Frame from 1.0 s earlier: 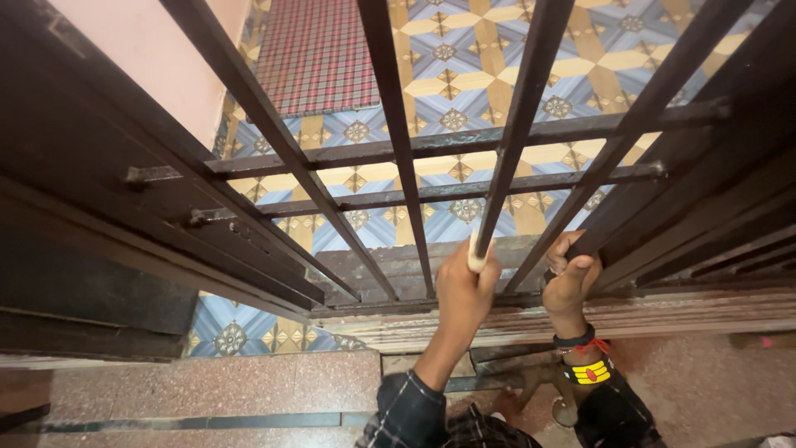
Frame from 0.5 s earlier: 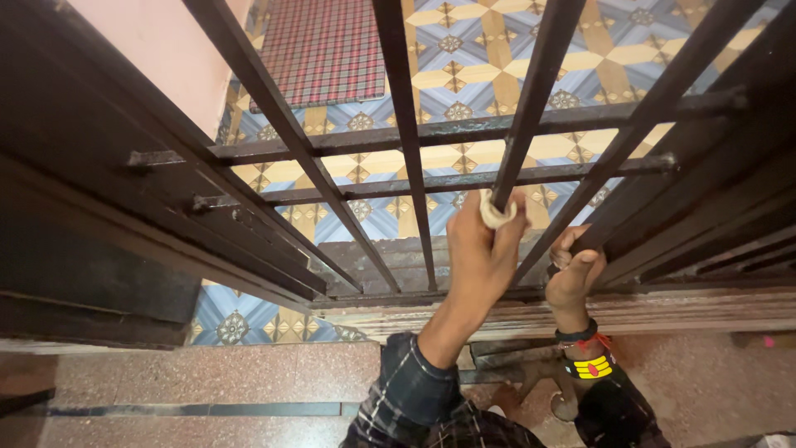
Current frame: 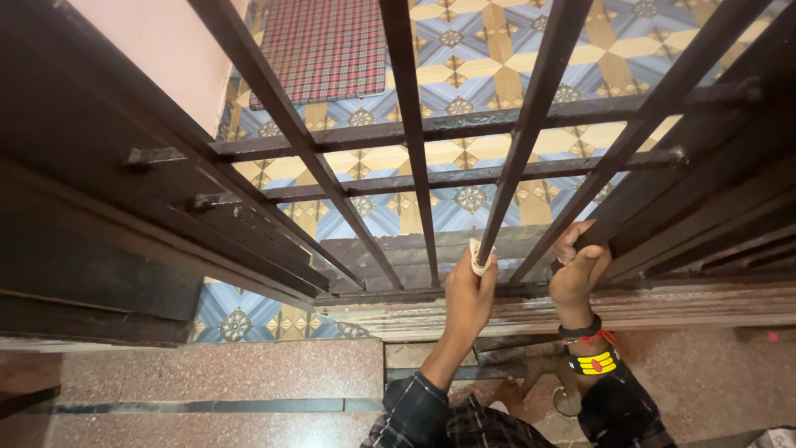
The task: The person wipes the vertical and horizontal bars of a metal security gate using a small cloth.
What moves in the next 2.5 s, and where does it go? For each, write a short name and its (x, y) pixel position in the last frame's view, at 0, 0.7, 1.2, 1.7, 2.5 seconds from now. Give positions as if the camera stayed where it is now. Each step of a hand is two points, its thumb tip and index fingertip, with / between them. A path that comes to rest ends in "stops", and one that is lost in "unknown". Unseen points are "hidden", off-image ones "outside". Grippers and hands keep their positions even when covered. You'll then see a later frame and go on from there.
small cream cloth: (479, 260) (467, 283) (492, 310) (510, 183) (517, 117)
left hand: (493, 254)/(488, 254) (473, 286)/(473, 260) (496, 314)/(489, 297) (380, 238)/(364, 222) (368, 182)/(346, 168)
right hand: (600, 253)/(569, 240) (583, 248)/(567, 232) (509, 313)/(508, 288) (527, 187)/(521, 193) (498, 159)/(499, 154)

